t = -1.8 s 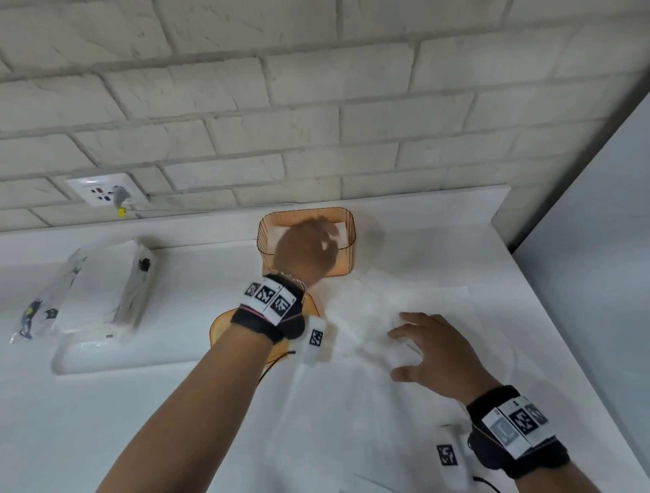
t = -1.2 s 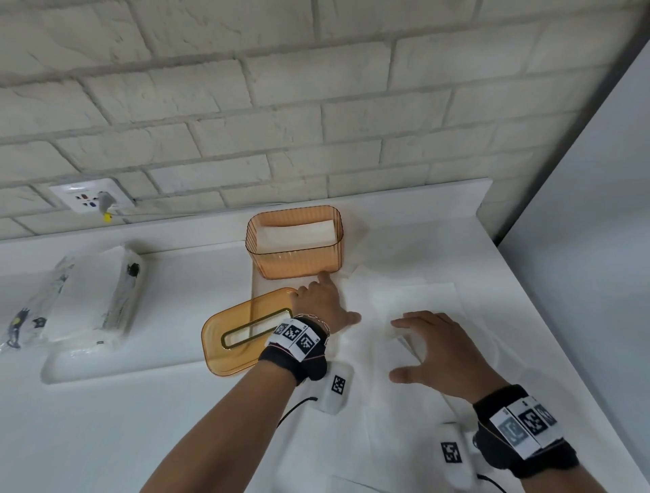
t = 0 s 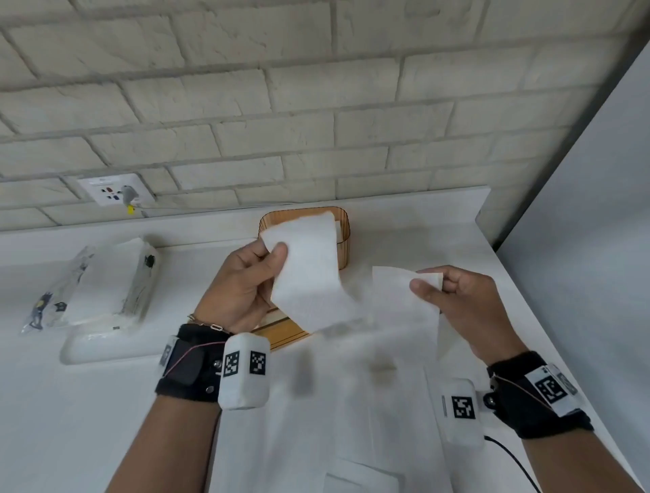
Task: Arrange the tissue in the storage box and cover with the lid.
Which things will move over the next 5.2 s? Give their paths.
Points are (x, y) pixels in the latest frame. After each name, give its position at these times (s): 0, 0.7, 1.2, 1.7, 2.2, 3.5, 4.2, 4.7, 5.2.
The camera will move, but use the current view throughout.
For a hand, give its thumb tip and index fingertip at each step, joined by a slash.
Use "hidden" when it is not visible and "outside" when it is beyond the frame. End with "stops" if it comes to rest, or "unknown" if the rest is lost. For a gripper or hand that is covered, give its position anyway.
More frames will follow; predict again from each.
white tissue stack: (308, 272) (297, 326) (250, 383) (166, 438) (146, 454) (310, 364) (286, 380) (260, 380) (287, 371)
left hand: (286, 250)/(300, 253) (286, 291)/(280, 270) (223, 354)/(250, 343) (175, 375)/(164, 416) (161, 430)/(176, 415) (285, 330)/(293, 319) (280, 362)/(283, 365) (254, 363)/(269, 361) (266, 332)/(307, 330)
right hand: (415, 284)/(416, 277) (359, 460)/(345, 402) outside/(348, 461) outside (325, 490)/(328, 481) (334, 385)/(340, 292) (347, 359)/(353, 319) (362, 361)/(352, 328) (317, 318)/(322, 314)

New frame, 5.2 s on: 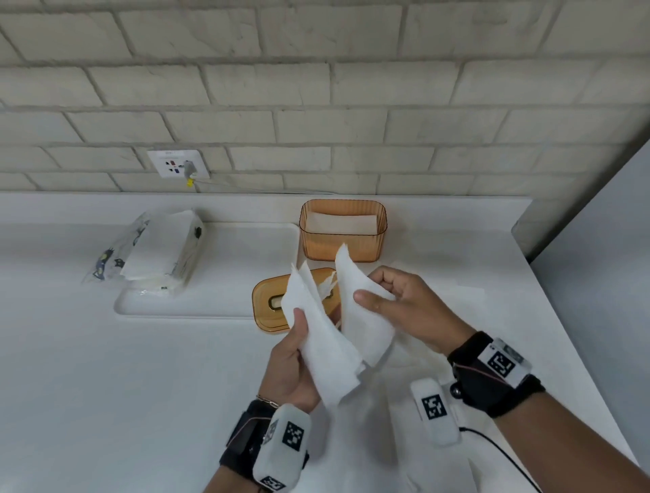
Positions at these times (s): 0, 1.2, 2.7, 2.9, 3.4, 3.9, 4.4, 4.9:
white tissue stack: (323, 341) (343, 355) (346, 342) (343, 337) (340, 321) (333, 231) (356, 211) (356, 217)
left hand: (309, 302)/(343, 308) (333, 366)/(320, 357) (332, 357)/(325, 342) (331, 349)/(325, 336) (305, 306)/(300, 323) (291, 220)/(292, 239) (331, 217)/(324, 217) (326, 229)/(315, 215)
right hand: (357, 295)/(360, 293) (354, 367)/(358, 345) (357, 354)/(366, 346) (358, 347)/(363, 338) (371, 327)/(375, 328) (382, 313)/(384, 293) (370, 324)/(372, 290) (369, 327)/(373, 297)

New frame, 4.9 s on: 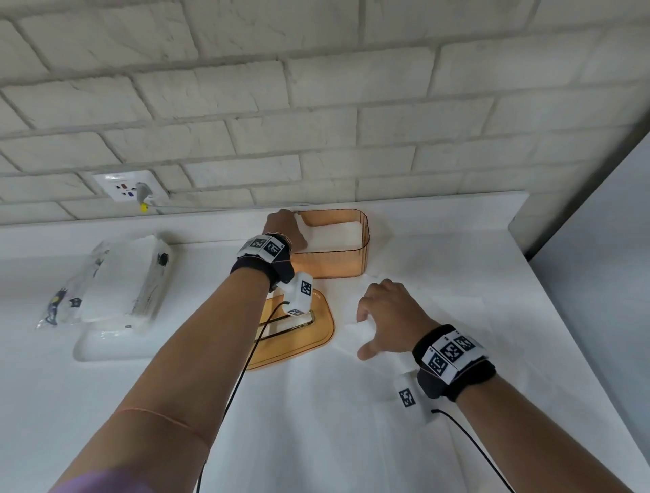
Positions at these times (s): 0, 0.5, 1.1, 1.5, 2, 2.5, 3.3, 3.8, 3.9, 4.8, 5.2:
white tissue stack: (361, 327) (384, 305) (380, 325) (371, 354) (384, 402) (365, 363) (364, 373) (376, 373) (375, 371) (373, 379) (363, 362)
left hand: (304, 244)/(291, 229) (319, 222)/(301, 202) (376, 327)/(375, 318) (336, 327)/(348, 335) (333, 332)/(359, 348) (332, 332)/(345, 338) (344, 331)/(343, 315) (350, 326)/(351, 322) (348, 321)/(351, 318) (354, 336)/(378, 359) (378, 360)/(375, 352)
right hand: (356, 355)/(360, 319) (369, 317)/(393, 310) (376, 261)/(386, 265) (390, 347)/(396, 302) (391, 369)/(388, 363) (422, 373)/(428, 360) (381, 376)/(405, 366) (387, 366)/(392, 354) (390, 366)/(396, 354) (356, 353)/(364, 339) (339, 324)/(353, 319)

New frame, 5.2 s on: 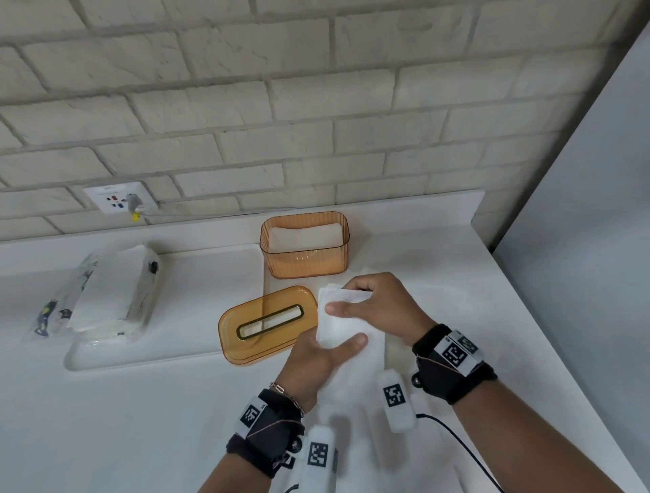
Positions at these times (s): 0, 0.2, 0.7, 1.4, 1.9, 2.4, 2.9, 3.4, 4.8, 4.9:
white tissue stack: (350, 341) (350, 344) (325, 339) (305, 345) (345, 311) (334, 320) (326, 331) (281, 345) (334, 340) (332, 345)
left hand: (363, 336)/(360, 332) (362, 336)/(361, 335) (327, 322)/(328, 325) (293, 319)/(317, 329) (326, 291)/(345, 288) (317, 299)/(332, 299) (321, 314)/(325, 309) (272, 313)/(288, 321) (319, 355)/(309, 350) (318, 354)/(309, 359)
right hand: (327, 308)/(339, 304) (324, 309)/(336, 305) (358, 278)/(367, 269) (371, 286)/(385, 269) (352, 263)/(352, 264) (345, 288)/(342, 301) (355, 283)/(352, 284) (356, 307)/(370, 281) (354, 329)/(352, 322) (348, 341)/(349, 333)

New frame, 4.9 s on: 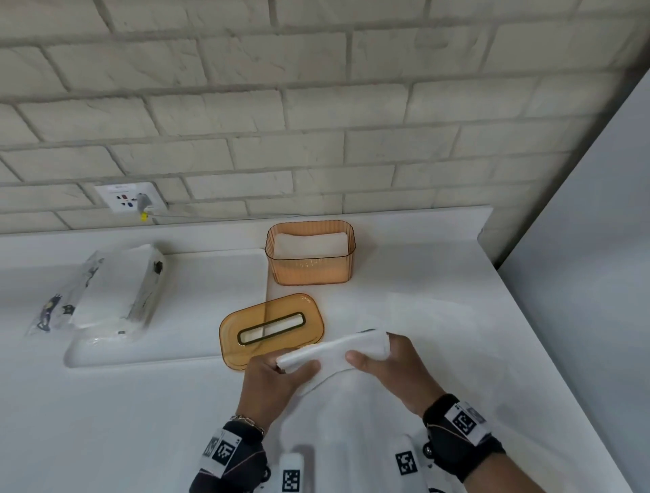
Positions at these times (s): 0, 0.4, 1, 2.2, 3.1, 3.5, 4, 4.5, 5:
white tissue stack: (333, 356) (332, 364) (334, 363) (335, 363) (300, 248) (314, 236) (314, 243) (308, 248) (308, 248)
white tissue stack: hidden hidden hidden hidden hidden hidden (367, 330) (365, 310) (348, 296)
left hand: (319, 365)/(309, 369) (324, 374)/(317, 354) (334, 382)/(323, 364) (336, 376)/(325, 365) (264, 264)/(263, 267) (284, 243)/(282, 235) (281, 249)/(274, 237) (295, 240)/(282, 223) (345, 281)/(343, 284)
right hand: (350, 353)/(351, 345) (348, 380)/(350, 356) (344, 383)/(348, 359) (343, 372)/(339, 358) (373, 329)/(379, 304) (368, 354)/(374, 314) (367, 347)/(363, 309) (348, 325)/(359, 315) (393, 287)/(402, 263)

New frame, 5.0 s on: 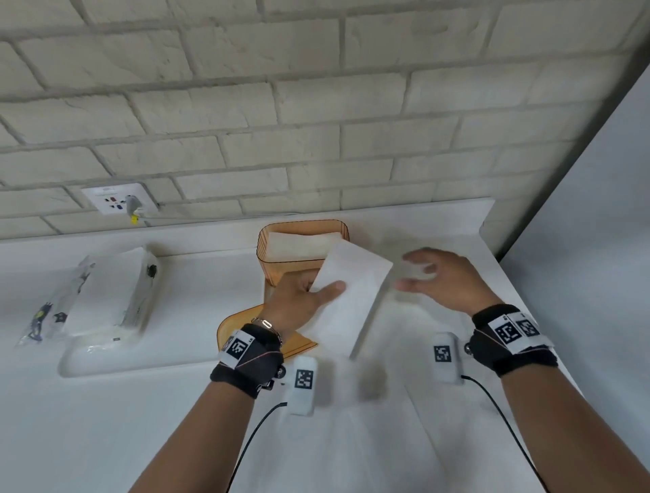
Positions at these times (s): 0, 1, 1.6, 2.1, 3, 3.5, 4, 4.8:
white tissue stack: (347, 297) (346, 366) (363, 346) (412, 374) (294, 406) (293, 397) (345, 430) (328, 395)
loose white tissues: hidden (407, 293) (396, 243) (426, 328) (403, 385) (413, 374) (484, 402) hidden
left hand: (344, 282)/(342, 284) (339, 355)/(344, 344) (343, 324)/(355, 308) (407, 357)/(401, 362) (301, 388)/(318, 408) (285, 376)/(310, 382) (350, 400)/(359, 375) (312, 374)/(324, 359)
right hand: (394, 286)/(402, 260) (414, 290)/(427, 285) (407, 248)/(406, 235) (425, 350)/(414, 328) (411, 379)/(413, 368) (443, 395)/(439, 384) (511, 373)/(480, 402) (394, 373)/(398, 334)

